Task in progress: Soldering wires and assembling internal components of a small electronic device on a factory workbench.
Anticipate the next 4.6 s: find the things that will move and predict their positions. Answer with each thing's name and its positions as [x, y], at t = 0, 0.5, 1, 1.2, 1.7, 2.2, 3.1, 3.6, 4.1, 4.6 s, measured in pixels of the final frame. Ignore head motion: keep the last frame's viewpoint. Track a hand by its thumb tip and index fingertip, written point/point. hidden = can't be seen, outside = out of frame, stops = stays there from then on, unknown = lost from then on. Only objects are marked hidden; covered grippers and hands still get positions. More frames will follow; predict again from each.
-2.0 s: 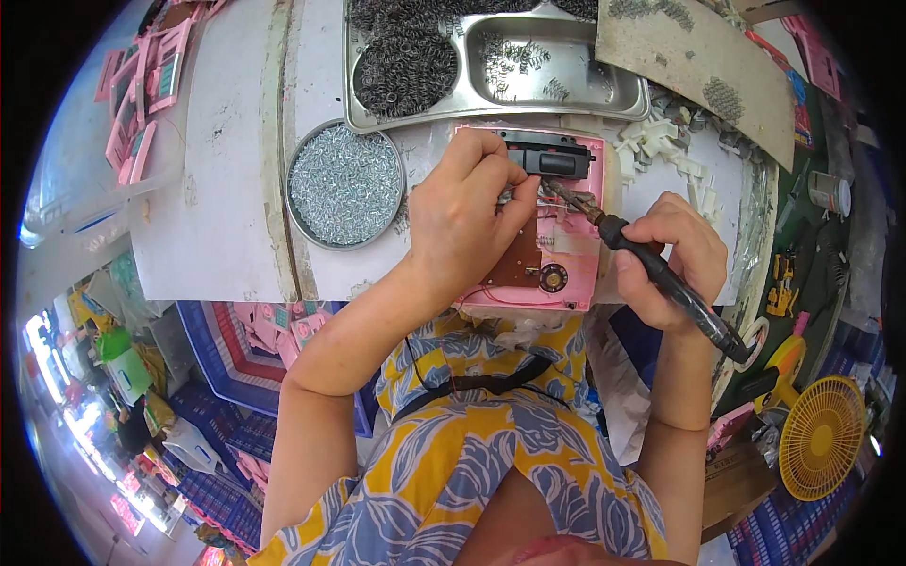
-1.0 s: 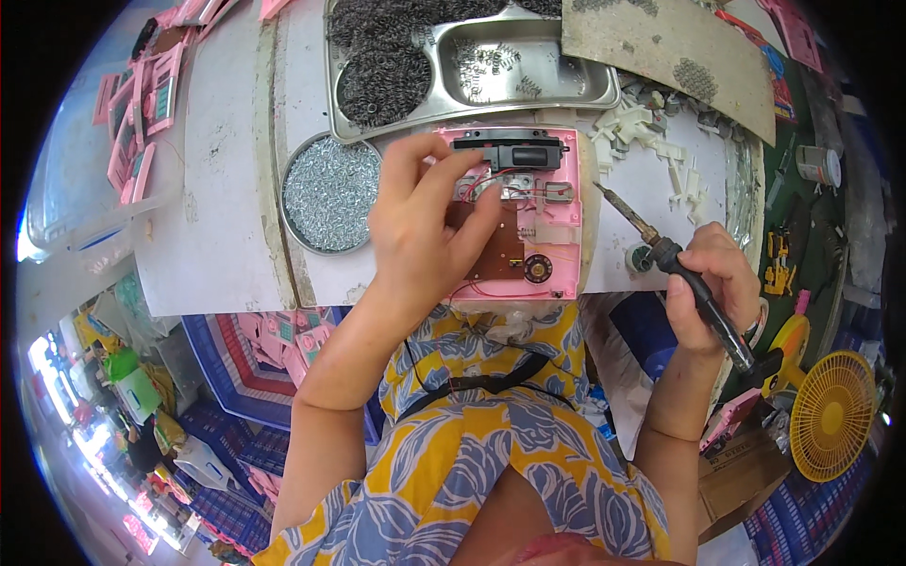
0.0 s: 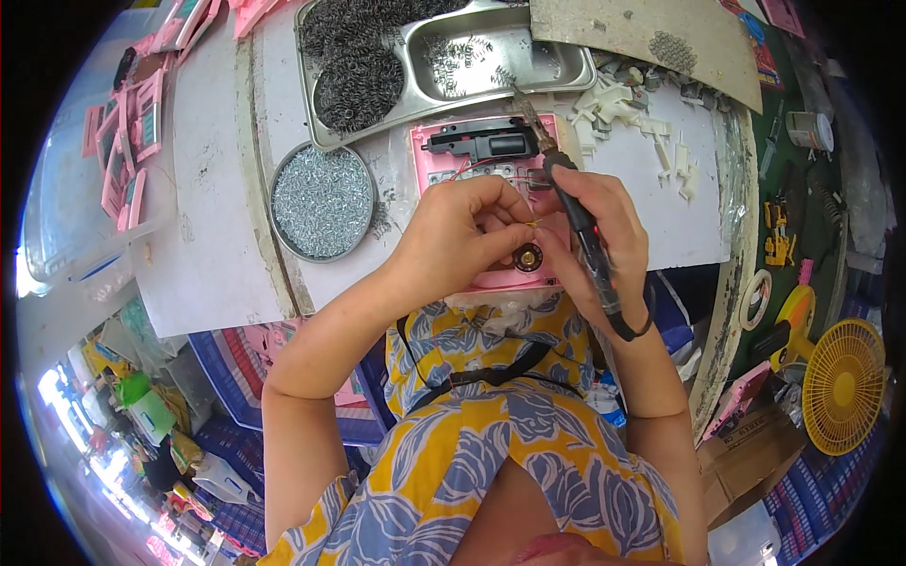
black soldering iron: [575, 212] [667, 293] [636, 315] [636, 313] [651, 309] [658, 310] [641, 318] [648, 314] [839, 340] hidden
left hand: [526, 232]/[522, 228] [520, 246]/[531, 236] [518, 251]/[529, 238] [518, 251]/[530, 239] [519, 251]/[532, 238] [520, 251]/[536, 241] [524, 252]/[535, 241] [520, 251]/[533, 240] [517, 244]/[525, 238] [491, 234]/[513, 218]
right hand: [550, 226]/[554, 172] [646, 297]/[658, 263] [610, 315]/[615, 291] [608, 312]/[613, 288] [637, 313]/[645, 286] [641, 314]/[650, 287] [616, 317]/[620, 297] [634, 322]/[639, 293] [848, 321]/[847, 324] [828, 260]/[819, 247]

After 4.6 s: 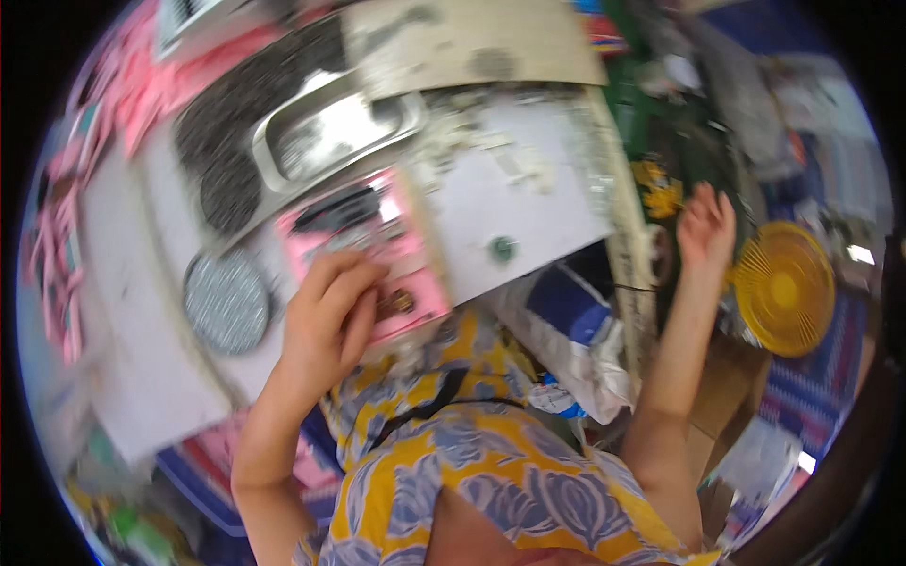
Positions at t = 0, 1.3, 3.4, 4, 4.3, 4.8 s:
pink plastic back cover: hidden hidden [542, 83] [374, 250] [362, 265] [360, 261]
left hand: [368, 291]/[380, 271] [369, 255]/[387, 229] [410, 291]/[408, 226] [357, 288]/[297, 220] [345, 312]/[293, 263] [272, 307]/[257, 286]
right hand: [717, 188]/[705, 181] [412, 226]/[428, 219] [665, 151]/[639, 116] [444, 284]/[445, 224] [428, 287]/[413, 227] [443, 247]/[422, 196]

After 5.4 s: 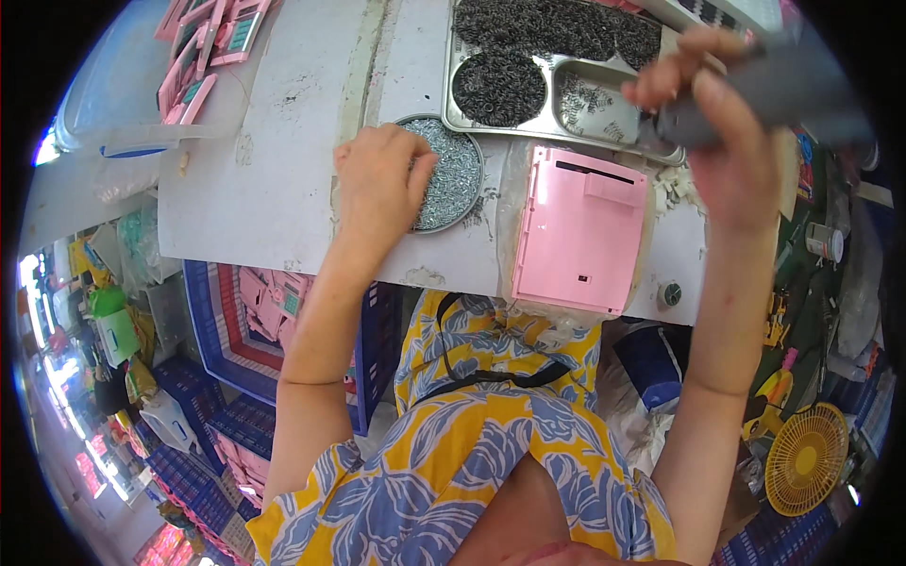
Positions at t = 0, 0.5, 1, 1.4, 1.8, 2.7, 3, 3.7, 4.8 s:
gray electric screwdriver: [764, 102] [765, 335] [758, 317] [749, 394] [708, 413] [767, 370] [781, 364] [760, 315] [774, 217]
left hand: [439, 160]/[428, 156] [571, 292]/[576, 280] [440, 188]/[435, 175] [421, 133]/[405, 136] [542, 285]/[537, 271] [616, 306]/[623, 293] [477, 202]/[473, 179] [500, 222]/[499, 213] [576, 220]/[544, 221]
right hand: [710, 82]/[681, 46] [720, 366]/[728, 286] [716, 329]/[722, 267] [681, 375]/[703, 338] [634, 366]/[653, 345] [731, 398]/[749, 345] [754, 382]/[767, 329] [685, 284]/[707, 262] [704, 183]/[721, 168]

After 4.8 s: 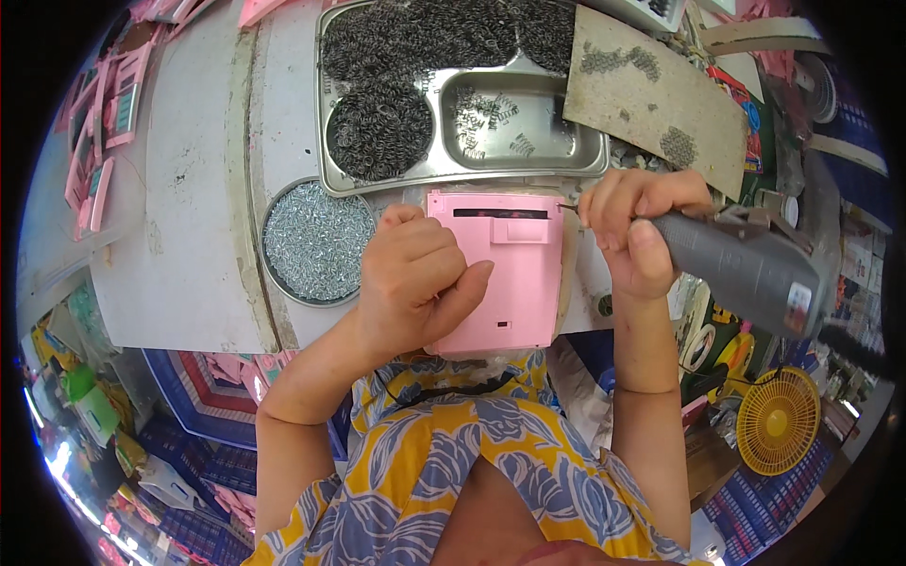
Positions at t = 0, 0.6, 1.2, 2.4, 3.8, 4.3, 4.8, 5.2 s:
gray electric screwdriver: [715, 262] [609, 370] [395, 366] [526, 222] [426, 399] [404, 457] [431, 503] [454, 503]
left hand: [483, 269]/[447, 284] [479, 267]/[480, 261] [434, 262]/[416, 244] [361, 242]/[350, 233] [364, 243]/[355, 235] [433, 289]/[426, 282] [441, 309]/[436, 302] [427, 324]/[449, 303]
right hand: [625, 229]/[649, 200] [594, 399]/[608, 306] [451, 379]/[472, 277] [473, 208]/[489, 151] [399, 338]/[436, 287] [452, 457]/[457, 367] [460, 485]/[475, 401] [445, 439]/[456, 417]

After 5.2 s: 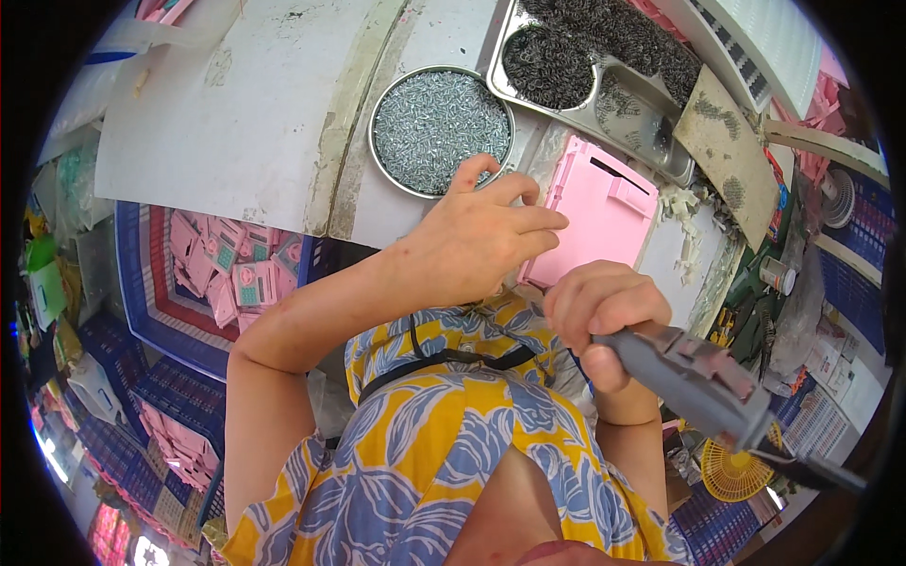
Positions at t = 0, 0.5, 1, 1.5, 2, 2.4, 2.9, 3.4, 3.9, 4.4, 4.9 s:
pink device housing with circuit board: [590, 225] [592, 240] [227, 325] hidden hidden hidden hidden hidden hidden hidden hidden
pink plastic back cover: [593, 222] [591, 235] [224, 321] hidden hidden hidden hidden hidden hidden hidden hidden
gray electric screwdriver: [672, 375] [802, 366] [791, 334] [788, 297] [806, 186] stops
pink device housing with circuit board: hidden hidden hidden hidden hidden [680, 259] [608, 233] stops
left hand: [510, 258]/[544, 242] [665, 187]/[670, 176] [188, 304]/[174, 304] outside unknown
right hand: [573, 352]/[595, 327] [779, 419]/[803, 349] [774, 380]/[781, 310] [768, 300]/[795, 243] [770, 294]/[817, 293] [658, 248]/[606, 204] [621, 228]/[633, 239] [655, 232]/[664, 200] [646, 346]/[653, 337] [582, 397]/[582, 381] [564, 322]/[578, 284]

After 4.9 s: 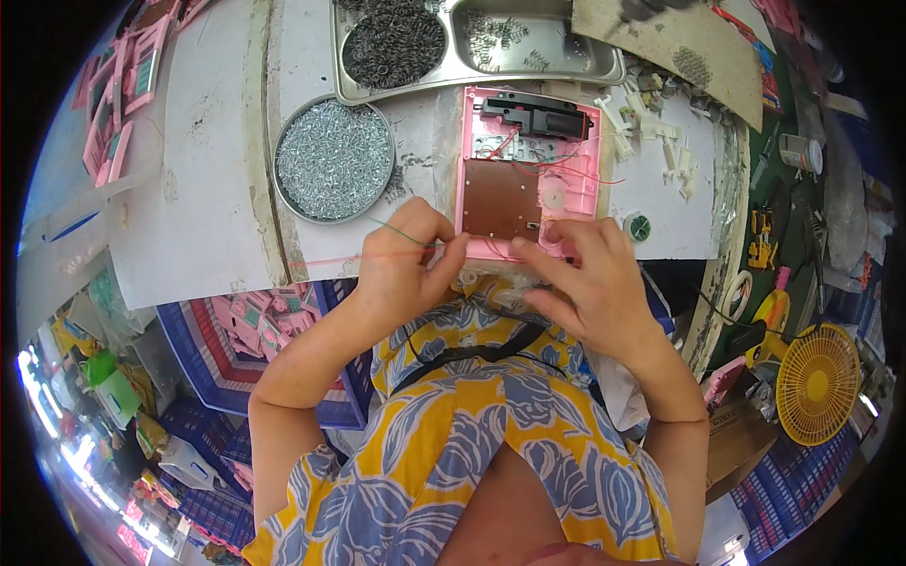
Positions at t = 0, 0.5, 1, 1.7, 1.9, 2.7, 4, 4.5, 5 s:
white plastic latch piece: hidden hidden hidden hidden hidden hidden [713, 178] [712, 174] [607, 258]
left hand: [466, 245]/[453, 247] [459, 301]/[476, 277] [477, 274]/[493, 254] [483, 279]/[496, 258] [475, 273]/[488, 252] [471, 270]/[488, 250] [452, 282]/[479, 254] [532, 52]/[535, 47] [545, 235]/[563, 241]
right hand: [535, 291]/[532, 246] [483, 269]/[485, 246] [728, 99]/[729, 84] unknown

